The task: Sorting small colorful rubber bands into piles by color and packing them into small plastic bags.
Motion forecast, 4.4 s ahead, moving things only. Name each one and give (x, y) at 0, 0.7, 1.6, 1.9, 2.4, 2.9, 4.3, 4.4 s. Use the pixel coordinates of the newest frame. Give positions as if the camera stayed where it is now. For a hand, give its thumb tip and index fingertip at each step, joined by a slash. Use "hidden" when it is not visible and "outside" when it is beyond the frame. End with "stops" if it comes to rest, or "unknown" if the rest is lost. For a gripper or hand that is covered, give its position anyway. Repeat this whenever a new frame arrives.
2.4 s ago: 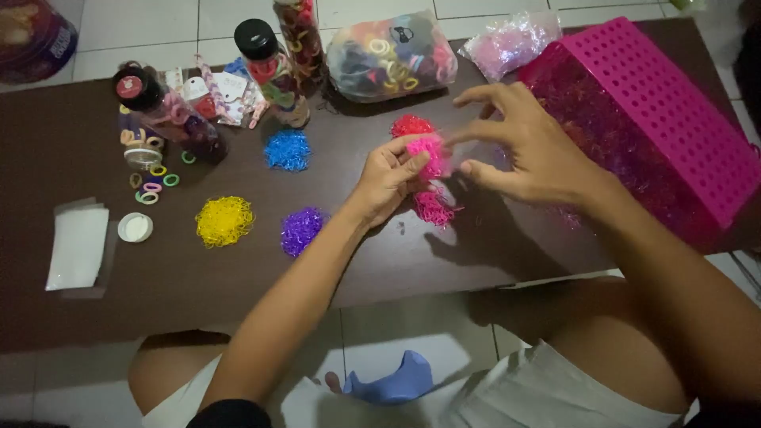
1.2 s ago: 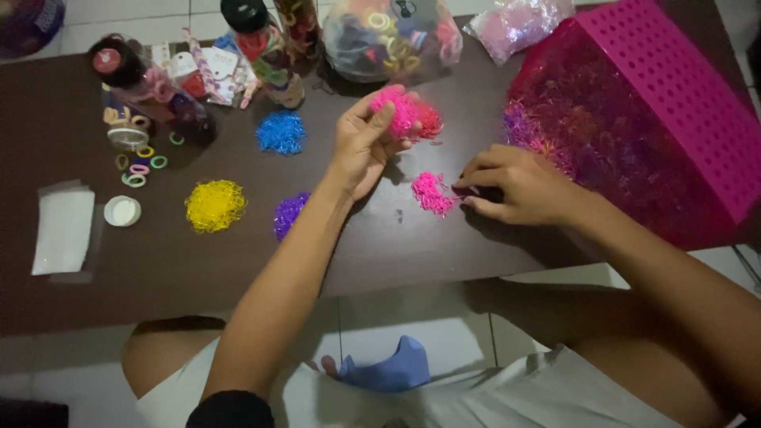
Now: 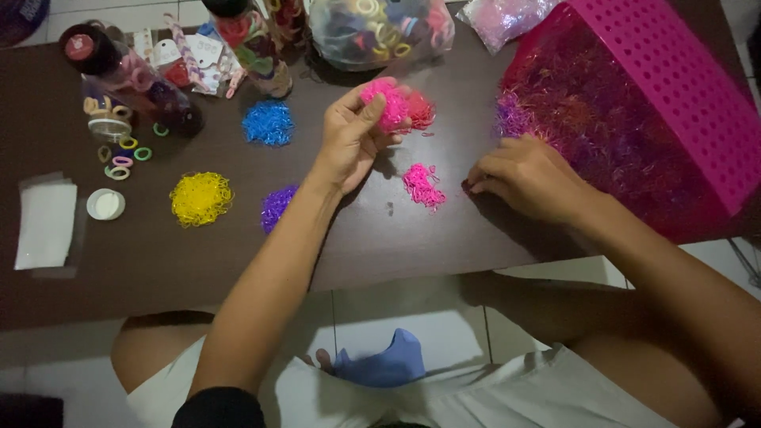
left hand: (381, 95)/(389, 79) (384, 101)/(396, 83) (389, 104)/(400, 86) (394, 103)/(399, 85) (399, 103)/(403, 85) (396, 102)/(401, 86) (392, 101)/(399, 85) (391, 105)/(402, 90)
right hand: (473, 189)/(478, 185) (476, 205)/(467, 180) (443, 198)/(449, 192) (461, 182)/(467, 182) (445, 165)/(441, 162) (432, 165)/(438, 160) (441, 161)/(446, 155) (441, 156)/(435, 152)

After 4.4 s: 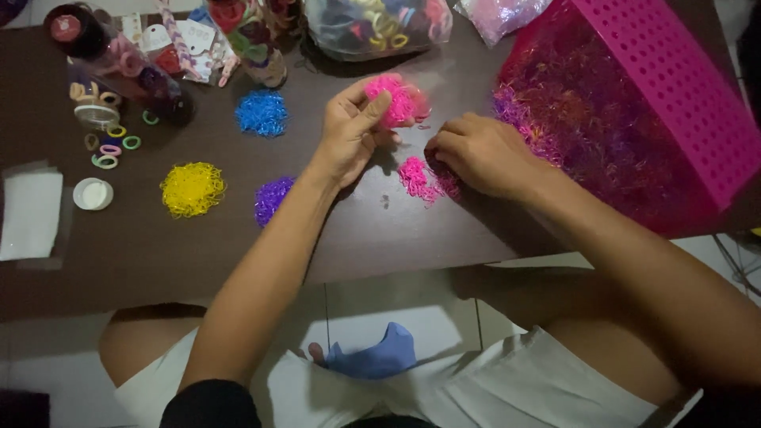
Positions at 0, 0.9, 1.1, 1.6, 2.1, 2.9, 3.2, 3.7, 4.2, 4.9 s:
small clear plastic bag of pink rubber bands: (397, 100) (398, 102) (398, 100) (399, 103) (412, 110) (425, 125) (420, 126) (418, 127) (410, 109) (416, 114)
left hand: (388, 97)/(399, 83) (391, 99)/(401, 85) (391, 99)/(400, 83) (394, 97)/(398, 79) (415, 108)/(410, 83) (424, 132)/(433, 101) (424, 132)/(433, 104) (423, 133)/(433, 107) (417, 116)/(408, 86) (409, 97)/(409, 97)
right hand: (437, 150)/(432, 146) (449, 178)/(450, 175) (449, 168)/(449, 165) (450, 185)/(451, 180) (483, 137)/(486, 130) (466, 105)/(465, 103) (467, 141)/(441, 122) (459, 131)/(435, 124) (428, 129)/(432, 98) (441, 92)/(435, 91)

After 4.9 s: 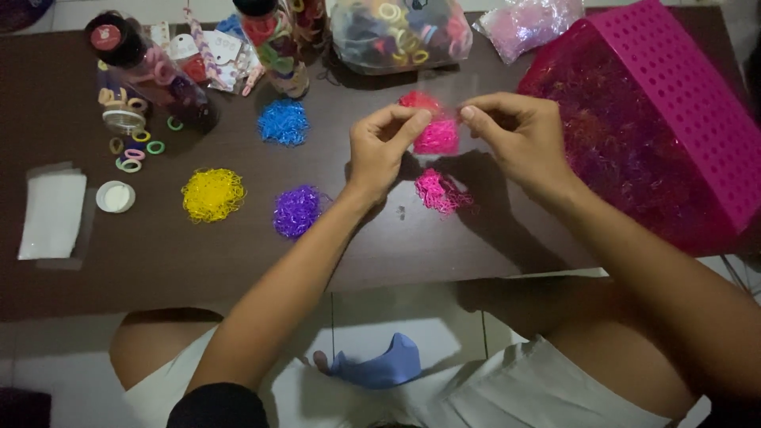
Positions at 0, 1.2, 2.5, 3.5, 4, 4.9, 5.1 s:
small clear plastic bag of pink rubber bands: (438, 128) (445, 118) (443, 118) (443, 119) (326, 92) (199, 202) (201, 150)
left hand: (432, 112)/(432, 112) (446, 139)/(429, 102) (438, 125)/(434, 118) (449, 142)/(439, 104) (329, 111)/(295, 67) (205, 220)/(166, 184) (198, 166)/(180, 139)
right hand: (463, 108)/(457, 107) (468, 108)/(464, 94) (461, 119)/(465, 116) (457, 131)/(455, 89) (454, 153)/(447, 132) unknown

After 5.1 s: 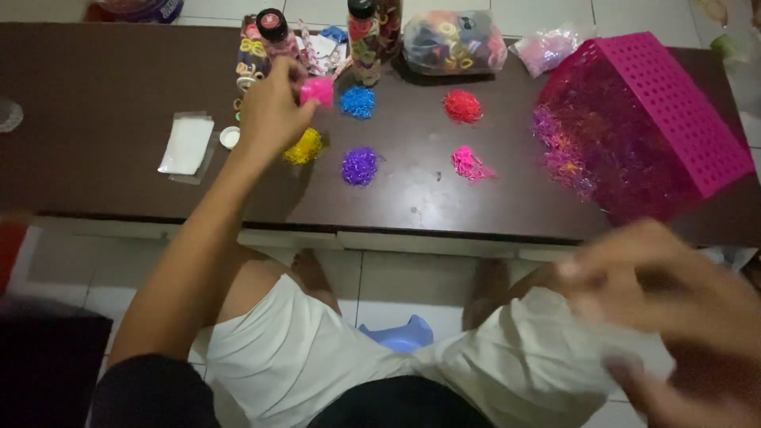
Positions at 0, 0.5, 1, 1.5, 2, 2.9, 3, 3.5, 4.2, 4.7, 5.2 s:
small clear plastic bag of pink rubber bands: (316, 92) (313, 99) (358, 109) (422, 153) (209, 83) stops
left hand: (312, 103)/(306, 82) (314, 109)/(302, 94) (354, 123)/(349, 100) (413, 163)/(413, 143) (207, 89)/(199, 75) (214, 104)/(171, 100) (217, 125)/(179, 123) (217, 137)/(180, 125) (212, 152)/(169, 127) (203, 156)/(166, 135) (195, 154)/(158, 136)
right hand: (613, 358)/(575, 308) (476, 160)/(452, 117) (447, 161)/(447, 132) (423, 160)/(423, 145) (440, 155)/(439, 142) (543, 132)/(559, 81) (548, 131)/(575, 77) (560, 119)/(594, 113) (583, 103)/(595, 124) (584, 106)/(597, 125) (585, 106)/(596, 110)

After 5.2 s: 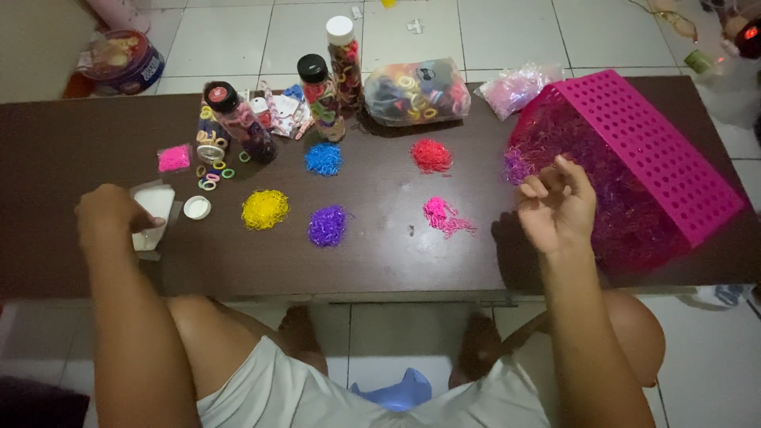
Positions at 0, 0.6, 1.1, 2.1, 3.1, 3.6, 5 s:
small empty clear plastic bag: (150, 214) (209, 203) (299, 186) (397, 242) (406, 237) (404, 249) (401, 246)
left hand: (161, 225)/(123, 210) (128, 190)/(88, 197) (288, 175)/(275, 169) (399, 237)/(383, 209) (397, 245)/(397, 223) (401, 256)/(403, 233) (404, 248)/(405, 222)
right hand: (554, 159)/(566, 165) (555, 159)/(568, 185) (473, 189)/(484, 183) (414, 220)/(410, 226) (413, 232)/(414, 225) (417, 260)/(399, 239) (412, 281)/(390, 225)

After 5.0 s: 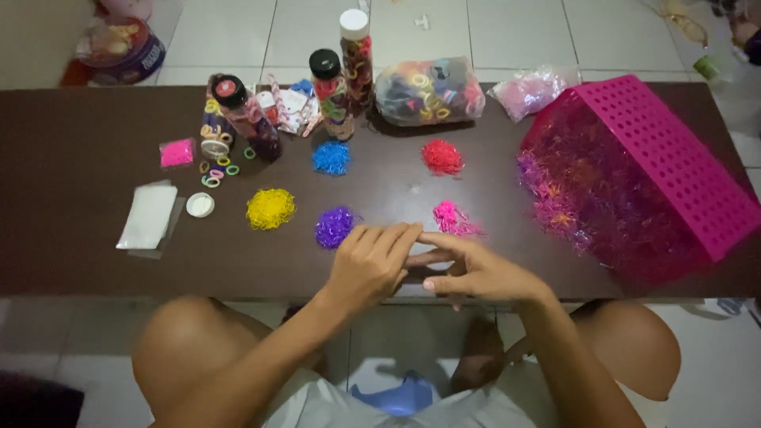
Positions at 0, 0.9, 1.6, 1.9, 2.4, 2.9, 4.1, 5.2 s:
small empty clear plastic bag: (414, 252) (426, 231) (442, 236) (461, 262) (417, 253) (411, 256) (420, 246) (426, 244)
left hand: (416, 254)/(419, 227) (526, 347)/(540, 328) (562, 412)/(562, 367) (477, 302)/(501, 259) (420, 255)/(422, 229) (420, 254)/(409, 237) (431, 261)/(427, 217) (430, 265)/(428, 216)
right hand: (425, 289)/(403, 230) (446, 271)/(430, 214) (466, 275)/(450, 216) (463, 277)/(446, 234) (416, 275)/(392, 234) (408, 278)/(389, 238) (476, 224)/(476, 220) (478, 223)/(478, 220)

